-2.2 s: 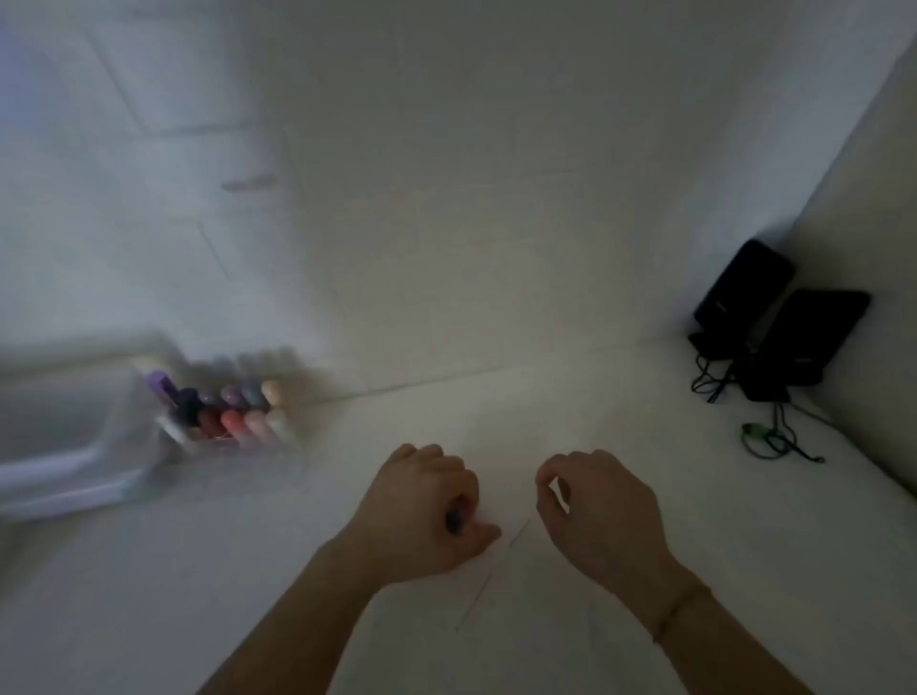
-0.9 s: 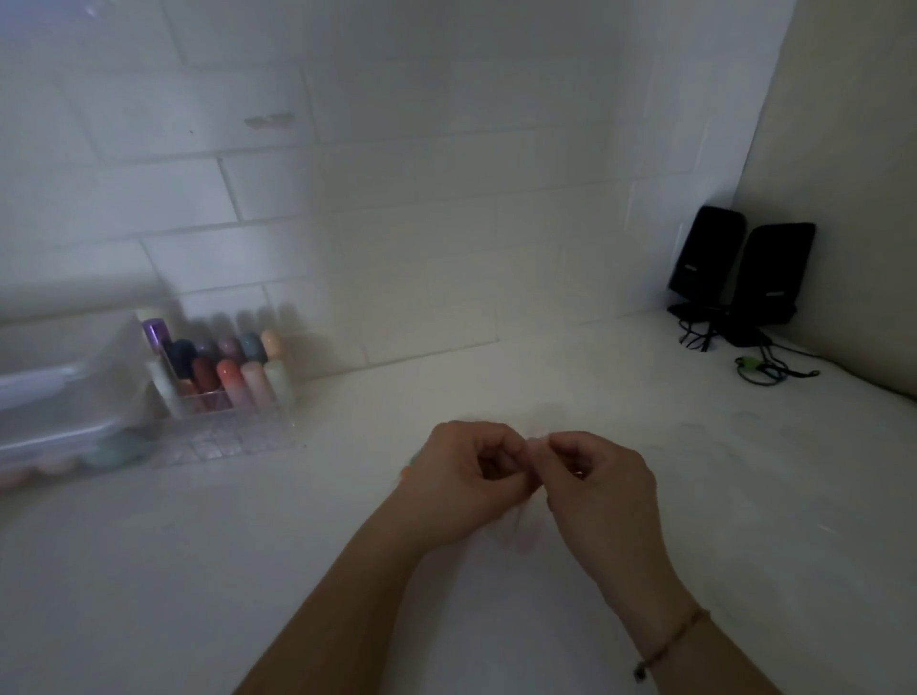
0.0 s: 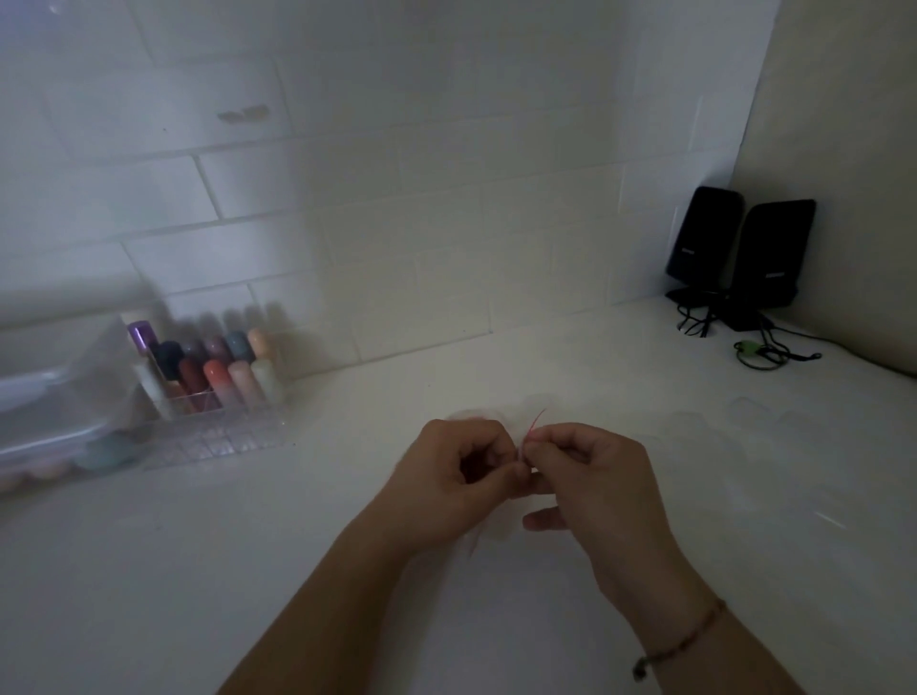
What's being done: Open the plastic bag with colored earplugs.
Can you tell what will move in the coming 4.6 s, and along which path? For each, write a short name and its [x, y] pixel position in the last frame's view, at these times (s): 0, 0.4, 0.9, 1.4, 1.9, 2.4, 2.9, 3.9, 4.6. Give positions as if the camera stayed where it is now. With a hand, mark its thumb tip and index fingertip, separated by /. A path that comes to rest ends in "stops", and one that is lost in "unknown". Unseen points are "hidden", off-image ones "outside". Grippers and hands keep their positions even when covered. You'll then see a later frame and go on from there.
clear zip bag of colored earplugs: [497, 494] [489, 503] [480, 506] [484, 506] [501, 480] [496, 475] [520, 468] [492, 437] [429, 502]
left hand: [525, 467]/[508, 481] [511, 453]/[484, 482] [502, 457]/[493, 482] [513, 456]/[492, 486] [491, 440]/[477, 470] [491, 434]/[481, 455] [478, 419]/[474, 444] [449, 386]/[467, 404] [417, 375]/[413, 389]
right hand: [529, 448]/[517, 446] [518, 441]/[496, 461] [522, 447]/[501, 464] [528, 448]/[511, 468] [529, 449]/[547, 483] [537, 456]/[564, 428] [502, 466]/[552, 440] [566, 455]/[545, 396] [546, 471]/[532, 500]

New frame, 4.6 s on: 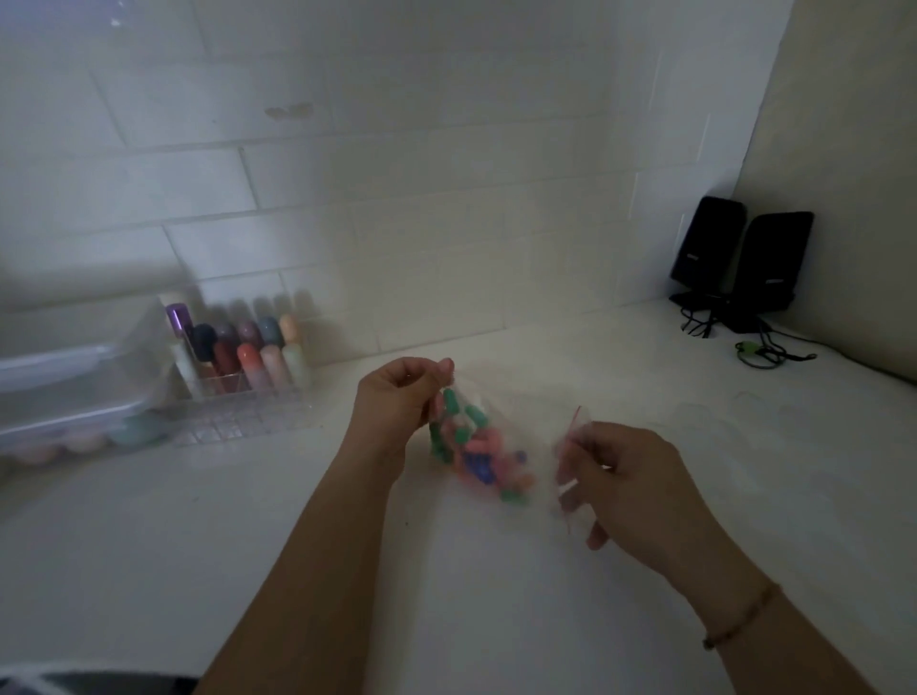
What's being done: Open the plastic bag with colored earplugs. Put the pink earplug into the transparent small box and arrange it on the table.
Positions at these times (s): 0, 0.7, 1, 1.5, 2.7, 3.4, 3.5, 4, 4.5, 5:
clear zip bag of colored earplugs: [494, 456] [461, 457] [459, 461] [435, 464] stops
small transparent hinged box: hidden [555, 396] [555, 396] [555, 381] [585, 415] [544, 406] [478, 374] [441, 378] [492, 391] [505, 392]
pink foam earplug: hidden hidden hidden hidden hidden hidden hidden [475, 480] [540, 406] [504, 399]
left hand: [450, 360]/[445, 373] [428, 375]/[434, 381] [429, 371]/[430, 378] [451, 339]/[461, 350] [577, 402]/[606, 415] [551, 407]/[578, 392] [486, 358]/[506, 351] [426, 345]/[452, 357] [467, 352]/[508, 375] [486, 355]/[530, 384]
right hand: [571, 450]/[559, 474] [524, 502]/[507, 473] [572, 411]/[572, 398] [545, 386]/[535, 352] [599, 427]/[596, 422] [631, 419]/[622, 386] [589, 450]/[581, 442] [478, 485]/[480, 473] [535, 420]/[546, 420] [499, 398]/[506, 391]

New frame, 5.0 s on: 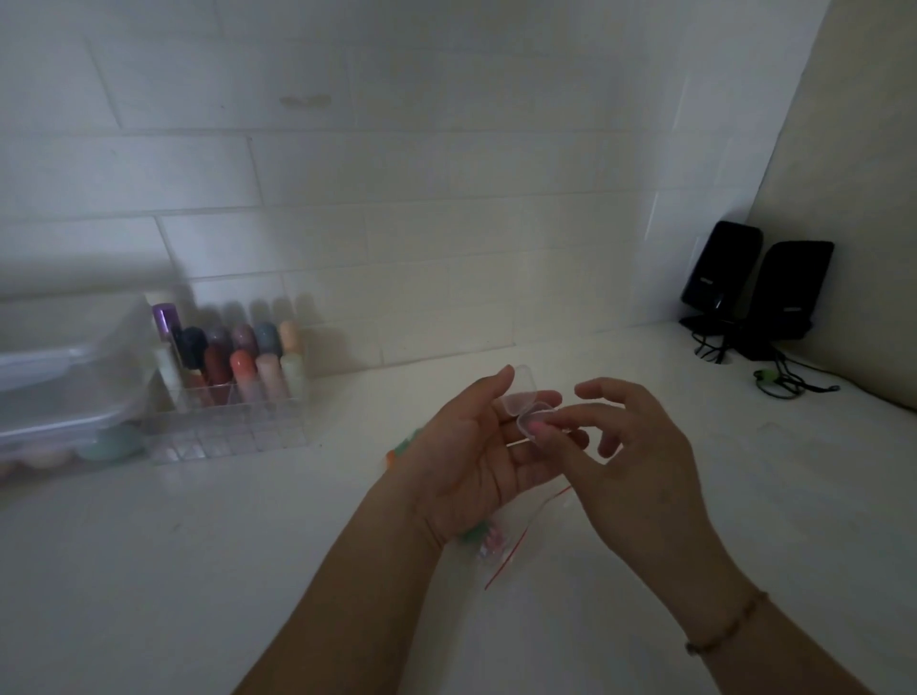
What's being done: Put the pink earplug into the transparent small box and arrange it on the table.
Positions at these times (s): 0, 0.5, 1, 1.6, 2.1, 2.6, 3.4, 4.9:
small transparent hinged box: [533, 417] [502, 402] [489, 401] [532, 425] [563, 447] [561, 449] [570, 447] hidden
pink foam earplug: [537, 426] [502, 408] [487, 407] [530, 430] [562, 453] [558, 455] [567, 450] hidden
pink foam earplug: [493, 540] [493, 540] [483, 552] [632, 429] [596, 433] [576, 448] [578, 445] hidden
left hand: [519, 376]/[559, 408] [475, 358]/[523, 386] [461, 357]/[506, 383] [516, 378]/[558, 405] [553, 396]/[594, 430] [548, 392]/[594, 434] [592, 454]/[555, 370] [593, 412]/[641, 455]
right hand: [533, 424]/[538, 417] [594, 436]/[595, 449] [467, 532]/[487, 512] [623, 442]/[617, 424] [583, 445]/[598, 439] [576, 457]/[566, 446] [595, 469]/[567, 422] [623, 483]/[631, 448]

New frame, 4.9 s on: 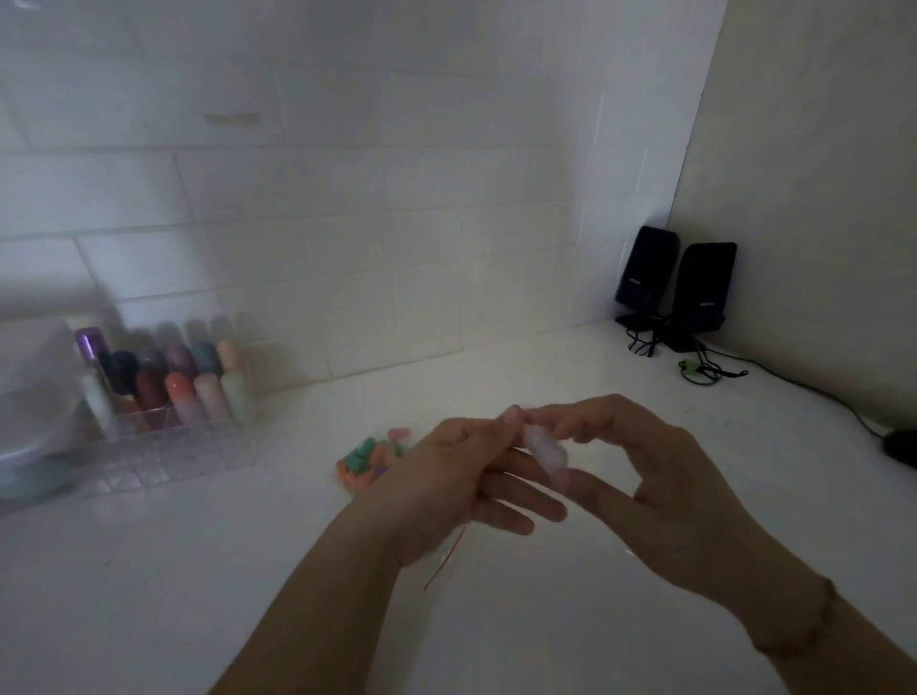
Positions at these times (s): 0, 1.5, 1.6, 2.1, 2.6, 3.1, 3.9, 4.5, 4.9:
small transparent hinged box: [545, 447] [563, 452] [564, 454] [559, 486] [369, 371] [374, 378] [487, 444] [497, 455] [481, 440]
pink foam earplug: hidden hidden hidden hidden hidden hidden [511, 435] [491, 460] [485, 451]
left hand: [521, 408]/[567, 445] [564, 434]/[567, 435] [572, 438]/[565, 435] [583, 489]/[584, 441] [358, 357]/[396, 354] [370, 365]/[399, 360] [489, 407]/[520, 409] [501, 403]/[541, 394] [473, 386]/[510, 365]
right hand: [547, 471]/[553, 439] [586, 459]/[574, 441] [586, 461]/[574, 446] [577, 464]/[552, 433] [482, 577]/[466, 553] [435, 534]/[407, 483] [501, 460]/[510, 444] [486, 477]/[487, 465] [497, 457]/[492, 450]

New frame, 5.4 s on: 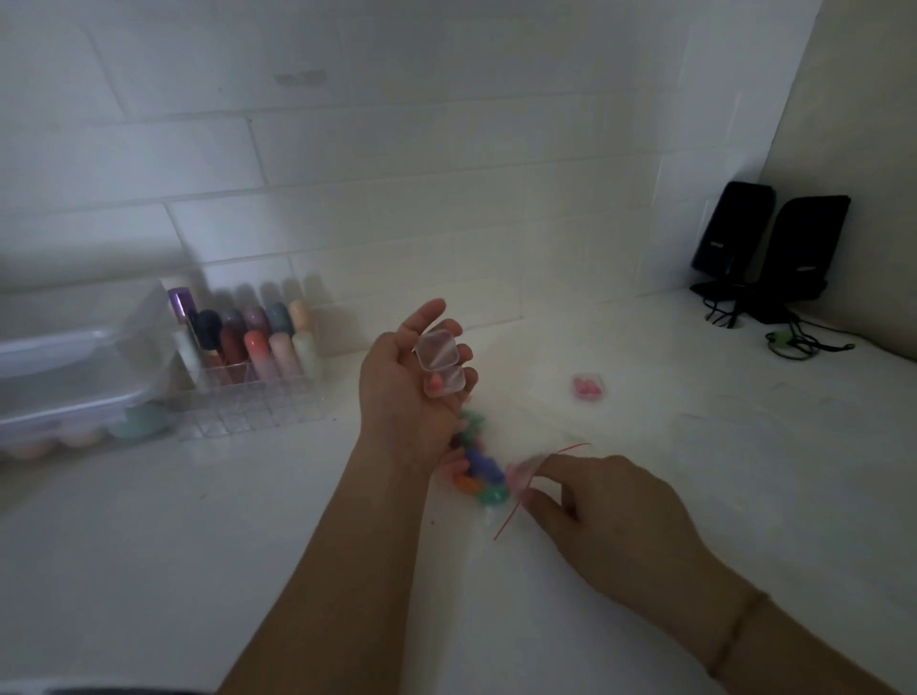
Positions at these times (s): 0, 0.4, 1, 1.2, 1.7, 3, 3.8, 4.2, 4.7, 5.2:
small transparent hinged box: [441, 373] [447, 373] [485, 383] [538, 401] [564, 407] [605, 410] [639, 347] [619, 378] stops
small transparent hinged box: hidden hidden hidden hidden hidden hidden hidden hidden [691, 446] [629, 423]
pink foam earplug: [434, 384] [439, 385] [476, 394] [528, 413] [570, 420] [601, 411] [635, 349] [614, 379] stops
pink foam earplug: [516, 479] [523, 486] [589, 484] [589, 413] [580, 404] [609, 407] [644, 347] [623, 378] stops
left hand: [430, 341]/[450, 308] [434, 341]/[459, 308] [480, 354]/[507, 317] [539, 370]/[572, 336] [556, 365]/[589, 331] [611, 405]/[624, 341] [599, 407]/[582, 355] [593, 406]/[588, 378] [592, 398]/[591, 386] [616, 388]/[655, 401]
right hand: [519, 469]/[506, 444] [518, 461]/[514, 441] [572, 478]/[610, 484] [572, 432]/[588, 423] [589, 414]/[582, 409] [606, 399]/[604, 391] [649, 345]/[659, 335] [629, 361]/[638, 367] [669, 455]/[665, 420] [640, 435]/[644, 423]

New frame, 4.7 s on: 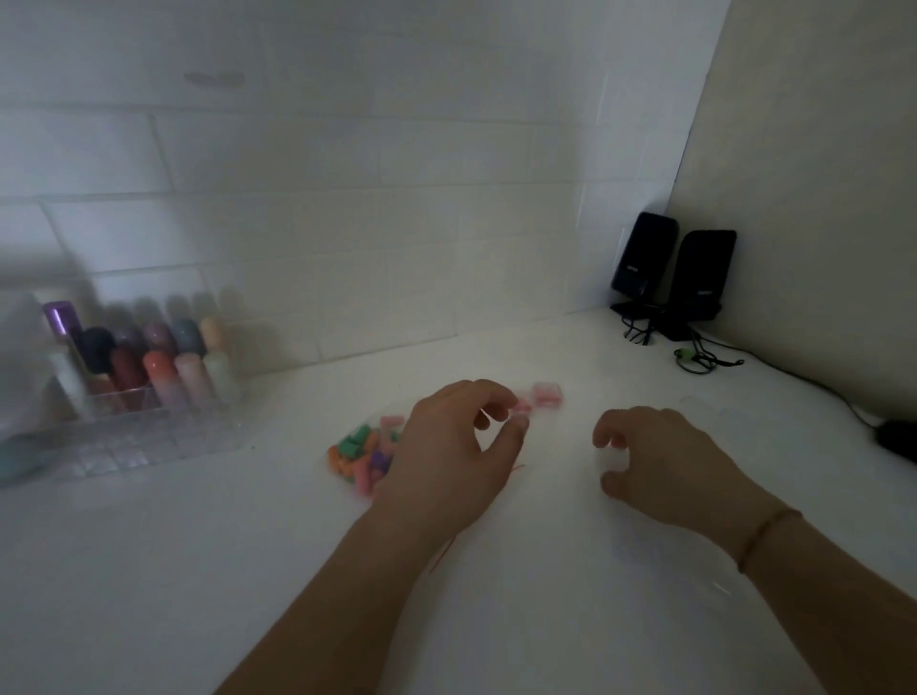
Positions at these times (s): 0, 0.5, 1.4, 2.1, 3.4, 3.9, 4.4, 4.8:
small transparent hinged box: [613, 459] [556, 441] [584, 429] [574, 425] [615, 496] [374, 362] [318, 390] [332, 402]
left hand: [522, 418]/[521, 406] [543, 410]/[580, 420] [576, 395]/[592, 393] [582, 414]/[587, 403] [605, 520]/[627, 471] [377, 329]/[405, 322] [327, 359]/[331, 364] [342, 379]/[339, 384]
right hand: [594, 469]/[589, 435] [565, 456]/[569, 443] [587, 437]/[582, 406] [611, 436]/[608, 440] [630, 437]/[619, 428] [580, 468]/[573, 447] [453, 521]/[430, 484] [388, 509]/[394, 488]

